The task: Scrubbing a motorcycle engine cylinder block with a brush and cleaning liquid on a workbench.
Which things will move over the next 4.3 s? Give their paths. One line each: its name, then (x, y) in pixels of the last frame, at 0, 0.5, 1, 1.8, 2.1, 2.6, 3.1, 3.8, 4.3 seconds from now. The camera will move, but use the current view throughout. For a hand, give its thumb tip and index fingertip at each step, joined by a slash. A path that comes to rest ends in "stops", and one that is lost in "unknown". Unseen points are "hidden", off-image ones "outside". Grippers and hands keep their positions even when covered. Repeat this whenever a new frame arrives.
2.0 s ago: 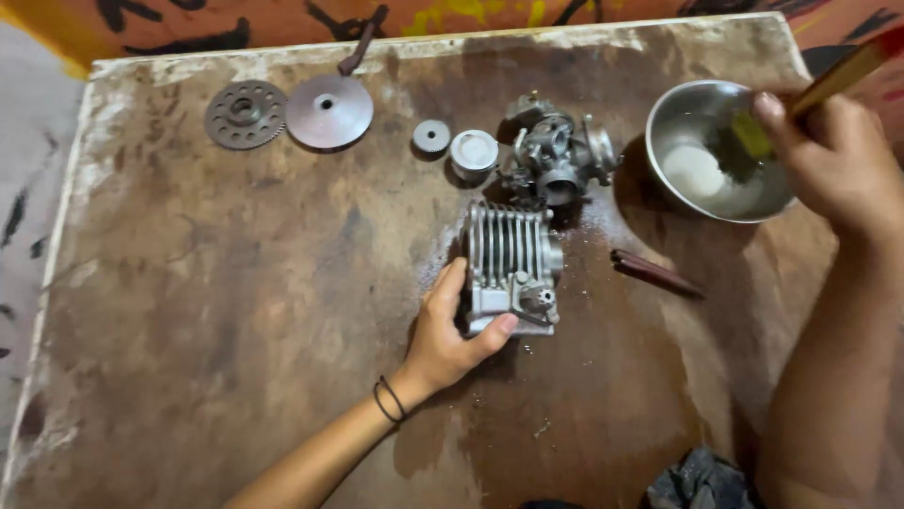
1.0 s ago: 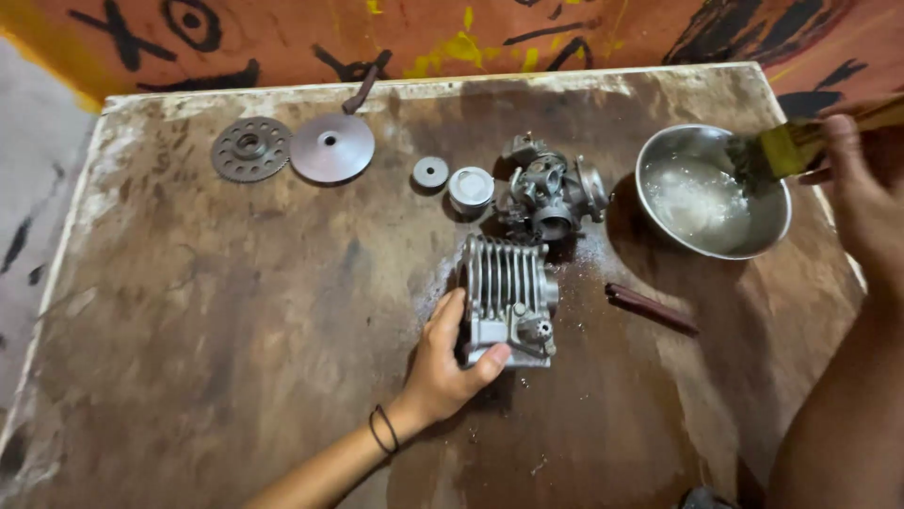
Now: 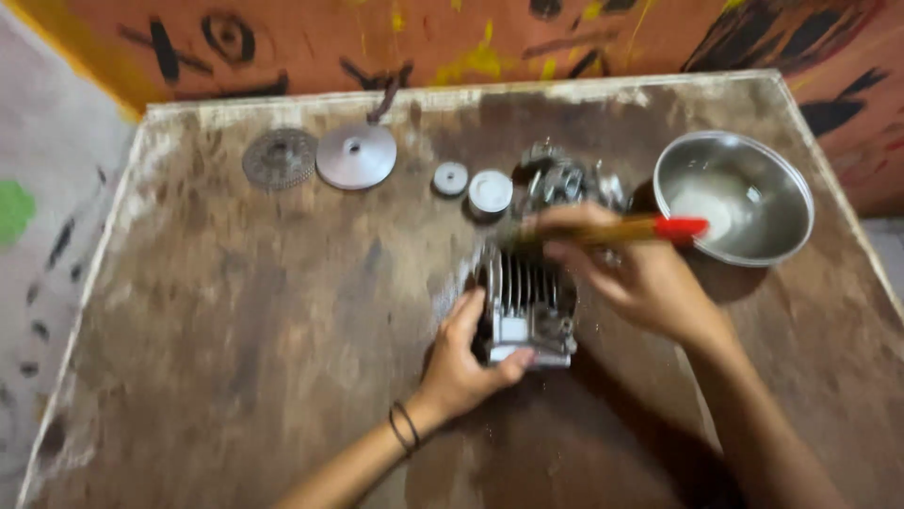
wooden brush with red tip: (600, 233) (618, 224) (594, 215) (615, 234) (629, 228) (664, 275) (661, 339) (644, 240) (683, 292)
left hand: (530, 356)/(502, 301) (524, 373)/(513, 300) (523, 372)/(515, 304) (519, 369)/(513, 307) (520, 371)/(512, 310) (523, 371)/(516, 309) (523, 375)/(514, 310) (526, 378)/(517, 314) (520, 375)/(515, 313)
right hand: (552, 255)/(536, 226) (560, 265)/(549, 237) (550, 249)/(551, 227) (569, 276)/(558, 256) (582, 281)/(565, 258) (592, 283)/(586, 252) (596, 320)/(597, 285) (577, 266)/(570, 238) (605, 308)/(590, 275)

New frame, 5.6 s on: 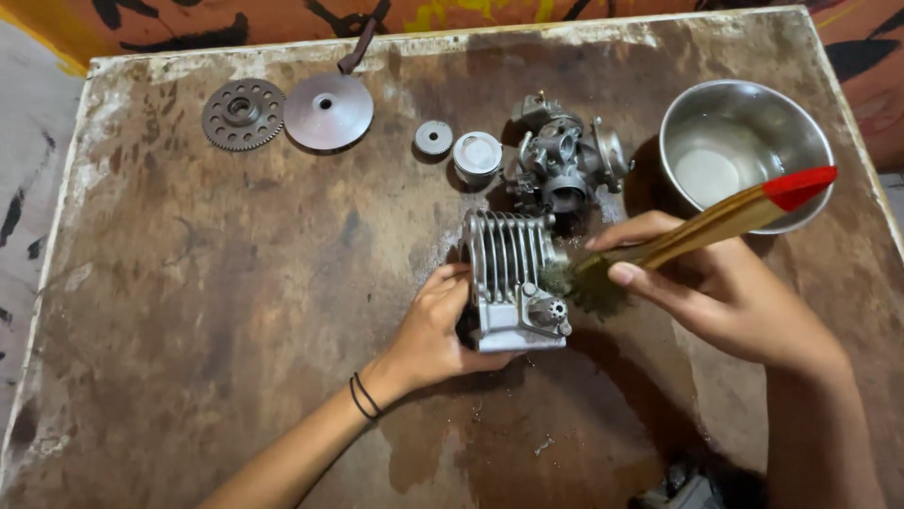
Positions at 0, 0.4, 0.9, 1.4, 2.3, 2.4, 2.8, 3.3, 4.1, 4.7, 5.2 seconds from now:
wooden brush with red tip: (695, 233) (688, 225) (664, 215) (671, 219) (734, 250) (762, 273) (736, 332) (737, 277) (897, 146) (626, 304) (643, 345)
right hand: (613, 271)/(595, 246) (607, 264)/(585, 238) (601, 247)/(579, 227) (604, 257)/(585, 232) (643, 318)/(610, 283) (651, 303)/(625, 263) (623, 345)/(593, 304) (620, 310)/(599, 275) (868, 119)/(900, 79) (543, 327)/(532, 297) (543, 297)/(537, 280)

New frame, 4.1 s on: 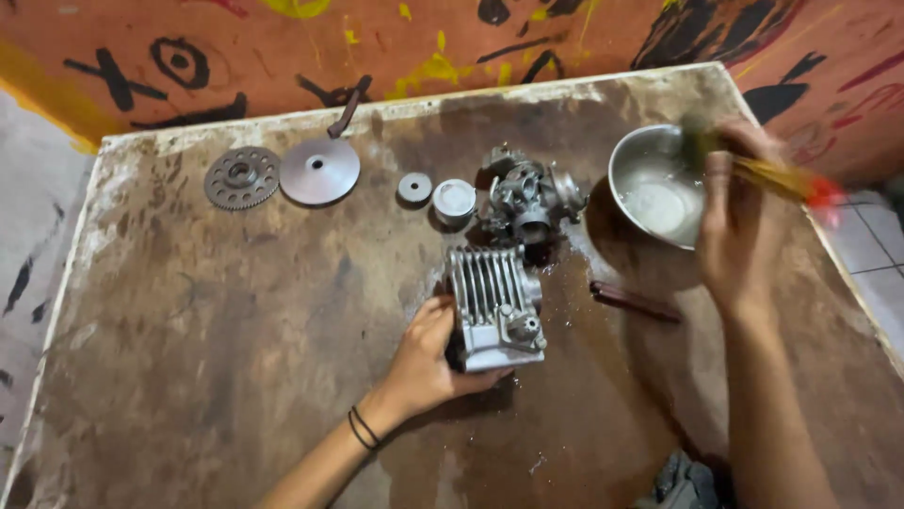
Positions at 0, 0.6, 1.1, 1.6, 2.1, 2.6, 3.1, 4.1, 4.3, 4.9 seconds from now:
wooden brush with red tip: (760, 171) (575, 313) (594, 347) (580, 352) (599, 370) (578, 422) (580, 402) (595, 385) (576, 434) (629, 455)
left hand: (496, 377)/(489, 312) (488, 379)/(479, 312) (487, 378)/(480, 310) (491, 378)/(474, 312) (490, 382)/(478, 310) (477, 378)/(474, 311) (485, 381)/(476, 307) (490, 387)/(480, 321) (486, 388)/(476, 317) (505, 374)/(479, 315)
right hand: (736, 153)/(749, 123) (509, 341)/(498, 316) (508, 316)/(502, 302) (482, 362)/(487, 325) (490, 391)/(498, 359) (470, 387)/(492, 365) (470, 381)/(491, 351) (484, 379)/(500, 359) (489, 389)/(514, 386) (569, 376)/(575, 382)

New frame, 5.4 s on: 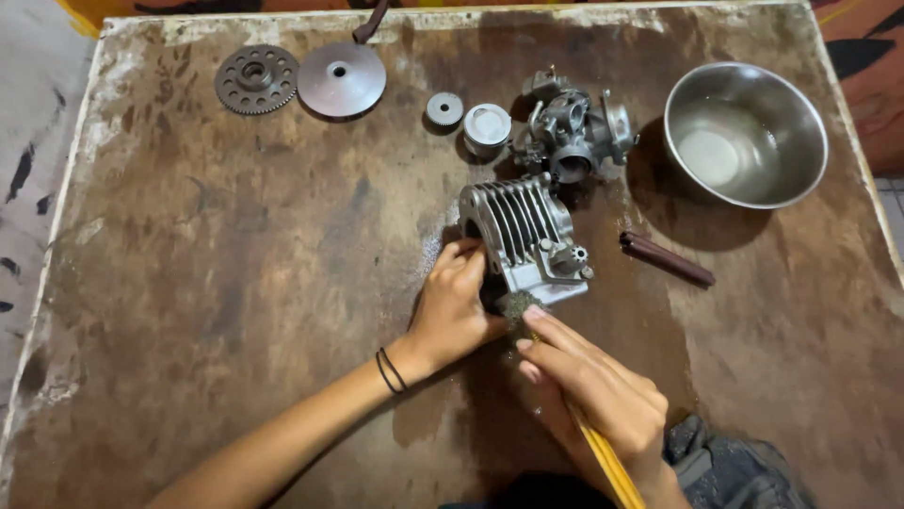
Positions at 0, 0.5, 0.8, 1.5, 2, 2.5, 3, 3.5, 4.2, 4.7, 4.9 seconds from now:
finned metal engine cylinder block: (525, 243) (522, 245) (524, 287) (538, 269) (528, 270) (543, 261) (546, 259) (540, 261) (547, 256) (552, 261) (553, 250)
wooden brush with red tip: (589, 431) (649, 411) (714, 406) (718, 311) (678, 327) (711, 325) (697, 332) (690, 344) (726, 320) (875, 73) (861, 99)
left hand: (514, 312)/(511, 253) (527, 317)/(512, 244) (547, 286)/(553, 266) (451, 239)/(504, 239) (428, 203)/(491, 267) (449, 214)/(503, 260) (482, 233)/(505, 252) (475, 234)/(494, 255) (533, 366)/(519, 282) (532, 347)/(515, 297) (532, 340)/(512, 297)
right hand: (528, 351)/(532, 337) (581, 316)/(580, 301) (639, 311)/(651, 294) (593, 236)/(590, 219) (569, 263)/(555, 266) (613, 259)/(588, 254) (597, 268)/(608, 237) (607, 269)/(626, 231) (604, 329)/(592, 263) (873, 52)/(809, 75) (845, 79)/(824, 98)

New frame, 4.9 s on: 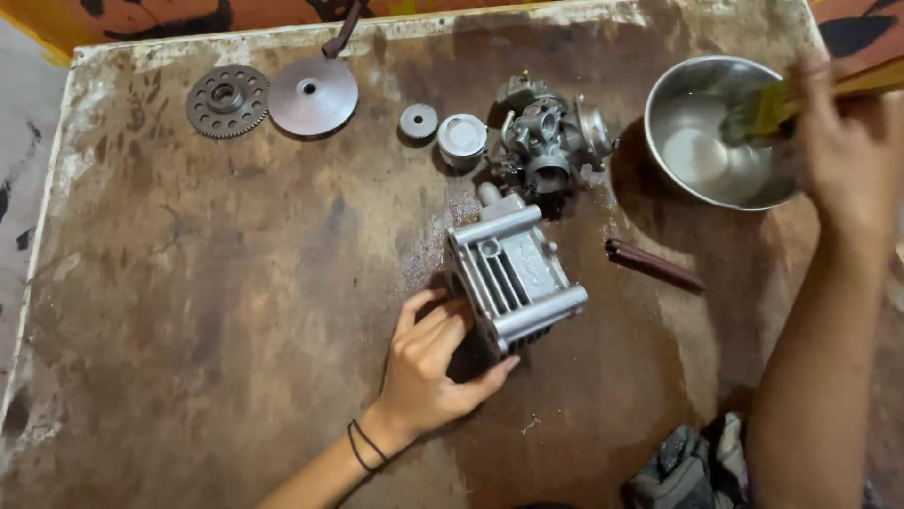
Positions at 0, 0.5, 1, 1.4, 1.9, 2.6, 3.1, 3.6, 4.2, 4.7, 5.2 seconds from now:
finned metal engine cylinder block: (514, 277) (515, 280) (517, 313) (506, 307) (519, 314) (514, 293) (503, 280) (510, 287) (513, 301) (514, 305) (514, 321)
wooden brush with red tip: (833, 89) (800, 134) (734, 223) (644, 263) (615, 243) (652, 258) (650, 228) (639, 223) (618, 240) (679, 198) (621, 314)
left hand: (508, 361)/(484, 318) (496, 367)/(481, 322) (502, 395)/(492, 326) (510, 432)/(447, 318) (525, 393)/(504, 250) (509, 367)/(498, 227) (500, 343)/(487, 226) (510, 357)/(489, 236) (512, 378)/(496, 249) (512, 375)/(497, 244) (511, 395)/(499, 250)

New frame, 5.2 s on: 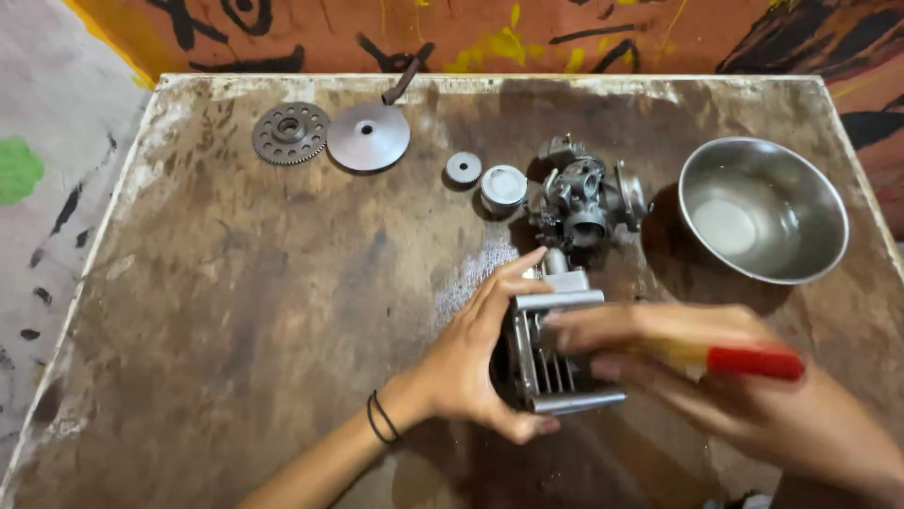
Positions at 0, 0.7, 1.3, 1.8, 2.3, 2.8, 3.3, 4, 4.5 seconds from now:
finned metal engine cylinder block: (561, 346) (559, 330) (561, 328) (560, 333) (566, 335) (558, 312) (555, 304) stops
wooden brush with red tip: (671, 351) (674, 274) (642, 302) (647, 326) (683, 267) (669, 255) (655, 229) (664, 213) (659, 205)
left hand: (543, 422)/(545, 279) (544, 414)/(546, 273) (545, 408)/(541, 275) (542, 413)/(545, 275) (546, 409)/(551, 275) (540, 379)/(540, 257) (534, 347)/(537, 231) (537, 349)/(542, 232) (535, 341)/(544, 233)
right hand: (607, 371)/(581, 348) (602, 313)/(597, 276) (583, 319)/(579, 293) (612, 344)/(588, 305) (613, 326)/(594, 299) (606, 305)/(588, 285) (603, 275)/(594, 248) (608, 267)/(591, 237) (604, 259)/(586, 235)

